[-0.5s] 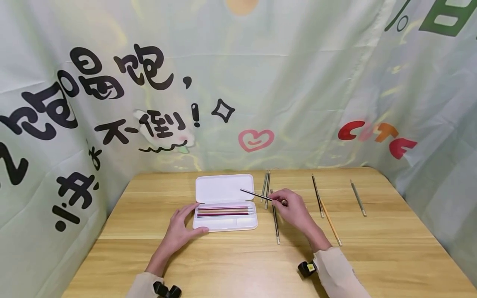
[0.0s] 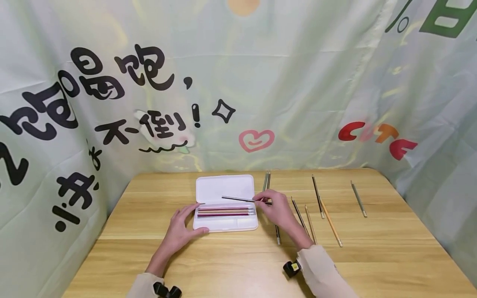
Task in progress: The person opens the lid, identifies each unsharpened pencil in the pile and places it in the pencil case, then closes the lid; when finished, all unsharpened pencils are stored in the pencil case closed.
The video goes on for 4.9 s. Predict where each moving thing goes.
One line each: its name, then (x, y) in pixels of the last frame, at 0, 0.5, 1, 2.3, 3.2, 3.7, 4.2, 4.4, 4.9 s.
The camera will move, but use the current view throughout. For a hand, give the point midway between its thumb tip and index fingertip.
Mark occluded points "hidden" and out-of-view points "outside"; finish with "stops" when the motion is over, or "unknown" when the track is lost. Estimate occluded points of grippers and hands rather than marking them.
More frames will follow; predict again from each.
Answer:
black unsharpened pencil: (247, 200) (226, 205) (224, 212) stops
dark blue unsharpened pencil: (276, 218) (276, 218) (276, 218) (275, 217) (282, 215) (283, 206) (267, 202) (265, 201) (250, 201)
right hand: (258, 203) (239, 207) (233, 212) (270, 206) (284, 211) (286, 206) (274, 206) (273, 205) (261, 205)

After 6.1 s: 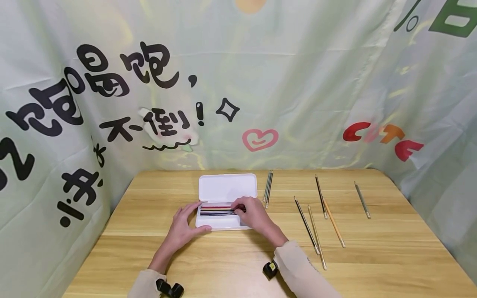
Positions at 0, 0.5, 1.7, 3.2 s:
right hand: (236, 211) (245, 193) (258, 176) (258, 216)

